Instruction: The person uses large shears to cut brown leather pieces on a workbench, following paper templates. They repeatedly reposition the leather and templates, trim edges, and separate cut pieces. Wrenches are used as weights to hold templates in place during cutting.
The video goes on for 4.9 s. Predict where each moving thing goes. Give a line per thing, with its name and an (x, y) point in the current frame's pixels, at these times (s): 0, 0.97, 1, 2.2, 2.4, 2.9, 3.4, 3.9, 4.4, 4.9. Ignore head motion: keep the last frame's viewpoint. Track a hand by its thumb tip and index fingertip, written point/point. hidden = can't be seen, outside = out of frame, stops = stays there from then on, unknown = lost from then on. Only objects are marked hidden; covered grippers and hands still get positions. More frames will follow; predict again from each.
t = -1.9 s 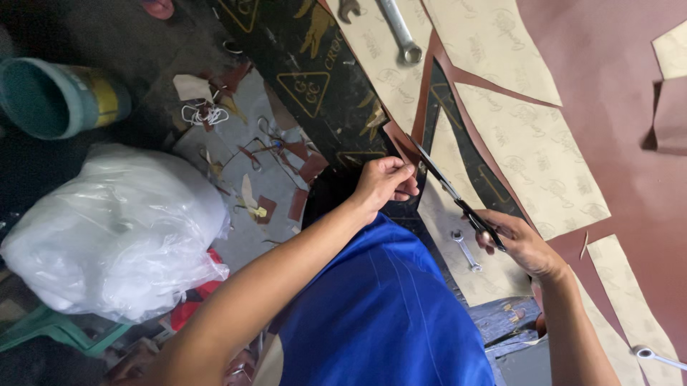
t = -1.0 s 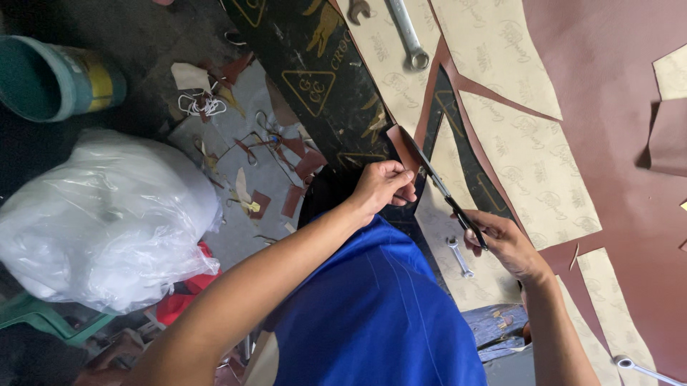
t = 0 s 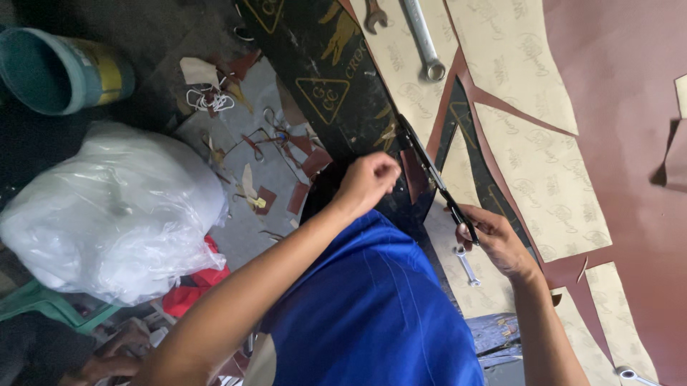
large black shears: (440, 187) (435, 181) (434, 180) (438, 162) (438, 163) (437, 155) (436, 143) (434, 139) (435, 130) (427, 122)
left hand: (399, 169)/(398, 174) (403, 145)/(400, 153) (403, 145)/(400, 153) (403, 153)/(398, 161) (401, 155)/(395, 162) (401, 163)/(397, 167) (402, 169)/(396, 173) (399, 177)/(392, 180) (367, 69)/(363, 49) (379, 31)/(381, 41)
right hand: (459, 226)/(449, 211) (450, 219)/(441, 205) (450, 217)/(440, 204) (453, 202)/(443, 191) (453, 201)/(442, 189) (449, 195)/(440, 180) (449, 184)/(441, 173) (447, 181)/(437, 166) (450, 172)/(439, 160) (441, 162)/(433, 147)

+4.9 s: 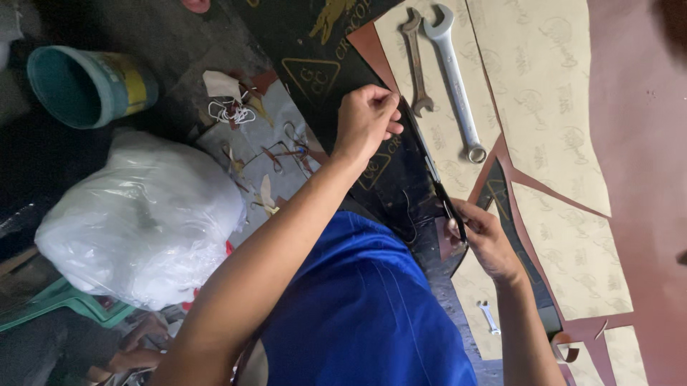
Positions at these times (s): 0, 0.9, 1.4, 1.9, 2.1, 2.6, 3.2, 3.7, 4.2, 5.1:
large black shears: (436, 180) (428, 166) (423, 150) (415, 133) (416, 131) (408, 117) (428, 196) (431, 234) (424, 233) (414, 214)
triangular leather scrap: (371, 51) (370, 59) (369, 57) (365, 59) (368, 59) (364, 58) hidden hidden outside outside
left hand: (398, 96)/(398, 103) (394, 99)/(396, 107) (394, 102)/(395, 110) (392, 107)/(394, 114) (392, 107)/(394, 116) (388, 104)/(389, 110) (253, 149)/(252, 153) (422, 138)/(434, 127) (427, 153)/(446, 127) (428, 144)/(445, 130)
right hand: (448, 223)/(439, 204) (435, 207)/(430, 189) (432, 192)/(425, 176) (427, 178)/(420, 160) (429, 175)/(421, 160) (422, 159)/(413, 148) (447, 250)/(441, 229) (424, 286)/(416, 273) (417, 283)/(403, 269) (406, 257)/(396, 240)

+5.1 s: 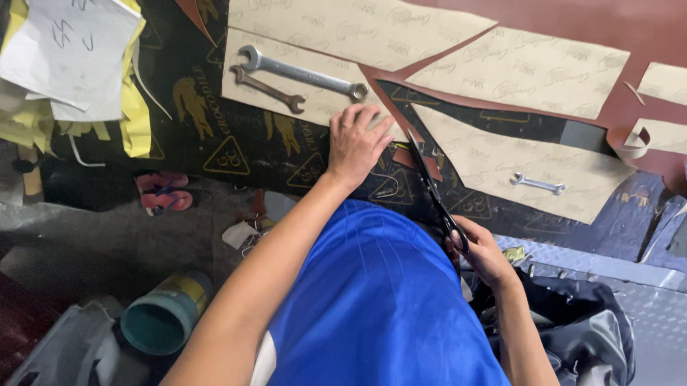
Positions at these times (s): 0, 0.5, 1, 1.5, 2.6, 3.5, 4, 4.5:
large black shears: (434, 192) (433, 192) (438, 188) (433, 177) (425, 158) (419, 148) (419, 145) (442, 111)
left hand: (391, 139)/(392, 120) (390, 141)/(390, 119) (382, 139)/(381, 120) (382, 140)/(380, 120) (383, 145)/(357, 84) stops
right hand: (452, 233)/(439, 222) (451, 230)/(441, 218) (453, 226)/(444, 210) (449, 215)/(442, 201) (446, 200)/(438, 188) (436, 187)/(428, 177) (436, 183)/(429, 176) (480, 139)/(466, 127)

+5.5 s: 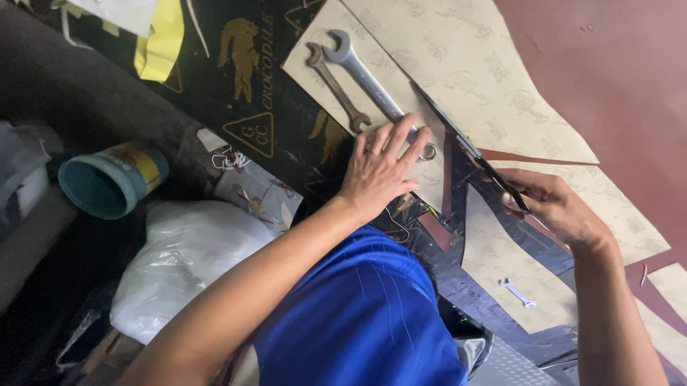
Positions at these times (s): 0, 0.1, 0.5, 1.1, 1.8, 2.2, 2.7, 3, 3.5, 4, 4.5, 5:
large black shears: (472, 151) (471, 150) (457, 134) (437, 113) (415, 83) (404, 73) (429, 59) (533, 91) (519, 194) (555, 179) (549, 170) (574, 181)
large silver wrench: (378, 92) (378, 92) (378, 92) (378, 92) (378, 92) (378, 92) (378, 92) (378, 92) (356, 66) (346, 56) stops
rusty brown wrench: (337, 89) (337, 89) (337, 89) (337, 89) (337, 89) (337, 89) (337, 89) (337, 89) (316, 67) (304, 62) stops
pointed beige paper template: (370, 99) (370, 99) (370, 99) (370, 99) (370, 99) (370, 99) (370, 99) (370, 99) (353, 76) (345, 69) (338, 63) (337, 63)
small yellow-tipped tool: (434, 211) (434, 211) (434, 211) (434, 211) (434, 211) (434, 211) (434, 211) (434, 211) (434, 211) (434, 211) (434, 211) (440, 160)
left hand: (416, 188)/(426, 128) (416, 189)/(426, 129) (423, 192)/(430, 132) (424, 194)/(431, 135) (422, 195)/(433, 141) (424, 193)/(433, 140) (423, 185)/(431, 139) (307, 78)/(285, 32) (282, 54)/(272, 55) (399, 157)/(415, 138) (396, 119)/(394, 114) (365, 92)/(365, 95)
right hand: (501, 197)/(489, 177) (499, 197)/(487, 179) (491, 187)/(479, 157) (477, 170)/(461, 146) (459, 149)/(450, 127) (450, 140)/(441, 118) (469, 132)/(457, 121) (536, 158)/(516, 149) (502, 236)/(490, 219) (510, 208)/(531, 199) (491, 187)/(505, 177) (421, 154)/(426, 140)

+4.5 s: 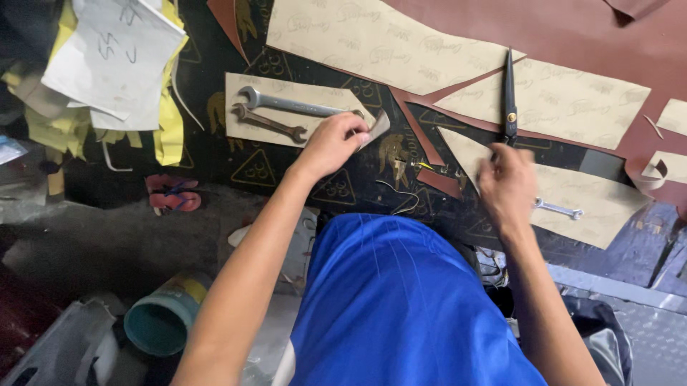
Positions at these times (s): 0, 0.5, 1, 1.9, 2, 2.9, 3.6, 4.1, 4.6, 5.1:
pointed beige paper template: (301, 113) (302, 113) (306, 116) (305, 117) (303, 117) (294, 116) (299, 111) (303, 103) stops
pointed brown leather piece: hidden hidden (335, 132) (343, 125) (342, 125) (352, 114) (373, 127) (386, 143) stops
small yellow-tipped tool: (428, 166) (403, 152) (404, 154) hidden hidden hidden hidden (406, 146) (406, 153) (413, 154)
left hand: (366, 136)/(364, 133) (333, 126)/(335, 128) (339, 103)/(339, 107) (352, 98)/(352, 103) (354, 97)/(353, 103) (344, 90)/(345, 101) (376, 130)/(378, 120) (375, 141)/(384, 128) (374, 151)/(388, 134) (374, 154)/(390, 119)
right hand: (483, 159)/(492, 145) (401, 155)/(401, 142) (404, 157)/(403, 146) (373, 106)/(382, 86) (369, 103)/(374, 92) (387, 134)/(391, 133) (383, 148)/(381, 149) (402, 153)/(402, 141) (402, 160)/(404, 145) (403, 159)/(404, 145)

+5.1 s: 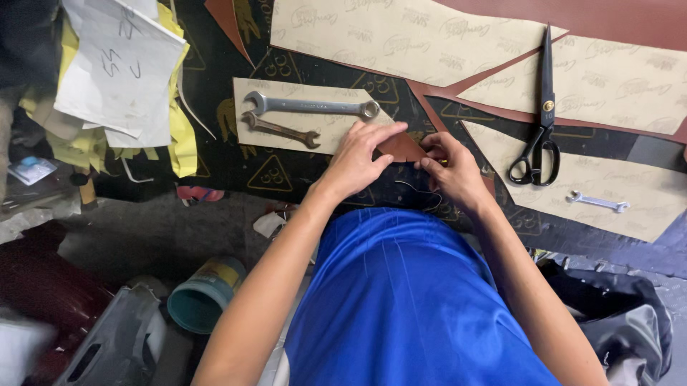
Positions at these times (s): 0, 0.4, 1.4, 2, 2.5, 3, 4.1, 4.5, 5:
large black shears: (547, 110) (547, 110) (547, 110) (547, 110) (519, 39) (499, 79) (353, 48) outside outside
large silver wrench: (310, 106) (310, 106) (336, 102) outside outside stops
pointed beige paper template: (313, 117) (296, 87) stops
small yellow-tipped tool: (432, 161) (433, 163) (435, 147) (422, 130) (403, 117) stops
left hand: (391, 159)/(405, 123) (378, 162)/(410, 124) (329, 102)/(330, 91) outside (350, 90)/(364, 78) (344, 76)/(357, 65) outside outside outside
right hand: (422, 160)/(423, 145) (422, 162)/(421, 146) (430, 154)/(434, 151) (436, 139)/(439, 132) (487, 127)/(508, 107) (472, 126)/(475, 121) (306, 138)/(300, 119) (298, 96)/(293, 81) (292, 63)/(288, 54)

